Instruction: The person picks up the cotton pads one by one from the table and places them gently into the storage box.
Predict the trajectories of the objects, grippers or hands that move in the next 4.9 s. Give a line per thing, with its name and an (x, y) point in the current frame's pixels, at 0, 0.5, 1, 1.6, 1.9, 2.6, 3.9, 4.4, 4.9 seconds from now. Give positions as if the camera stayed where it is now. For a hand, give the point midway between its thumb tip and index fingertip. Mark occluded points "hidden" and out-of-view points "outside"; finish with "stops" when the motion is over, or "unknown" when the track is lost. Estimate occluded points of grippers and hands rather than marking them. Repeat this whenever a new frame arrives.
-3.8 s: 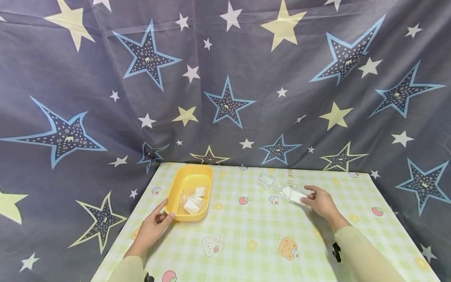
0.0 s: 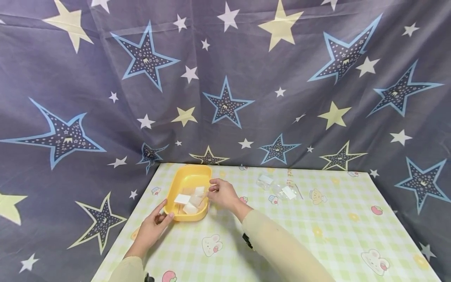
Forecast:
white cotton pad in clear wrapper: (288, 192) (288, 192) (288, 192) (288, 192) (288, 192) (287, 191) (283, 190) (279, 189) (269, 187)
right hand: (204, 186) (240, 182) (283, 178) (293, 182) (292, 184) (289, 186) (284, 182) (279, 180) (271, 179)

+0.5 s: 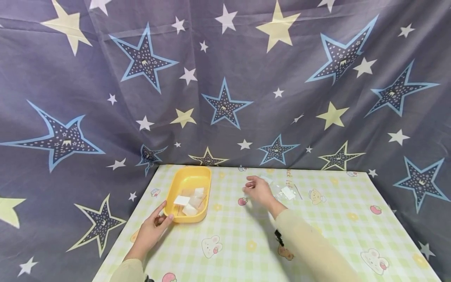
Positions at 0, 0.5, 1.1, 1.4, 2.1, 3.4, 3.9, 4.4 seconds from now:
white cotton pad in clear wrapper: (288, 193) (288, 193) (288, 193) (288, 193) (286, 192) (282, 191) (278, 189) (268, 188)
right hand: (239, 182) (282, 179) (292, 183) (291, 185) (288, 187) (283, 183) (278, 180) (270, 180)

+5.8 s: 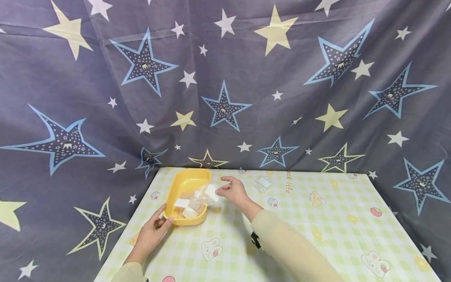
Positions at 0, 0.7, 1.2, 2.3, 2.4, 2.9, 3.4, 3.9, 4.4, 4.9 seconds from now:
white cotton pad in clear wrapper: (211, 193) (197, 193) (182, 207) stops
right hand: (213, 184) (198, 188) (196, 190) (238, 180) (245, 180) (259, 179) (257, 179) (256, 180) stops

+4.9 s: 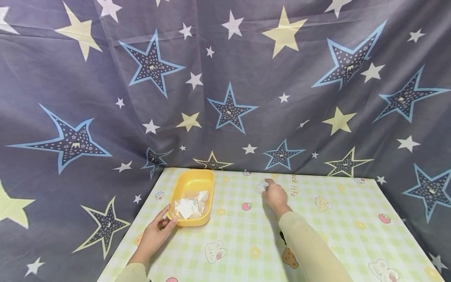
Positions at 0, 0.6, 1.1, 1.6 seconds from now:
pale cotton pad in clear wrapper: (263, 186) (230, 180) (211, 182) (200, 200)
right hand: (259, 185) (227, 175) (209, 177) (199, 183)

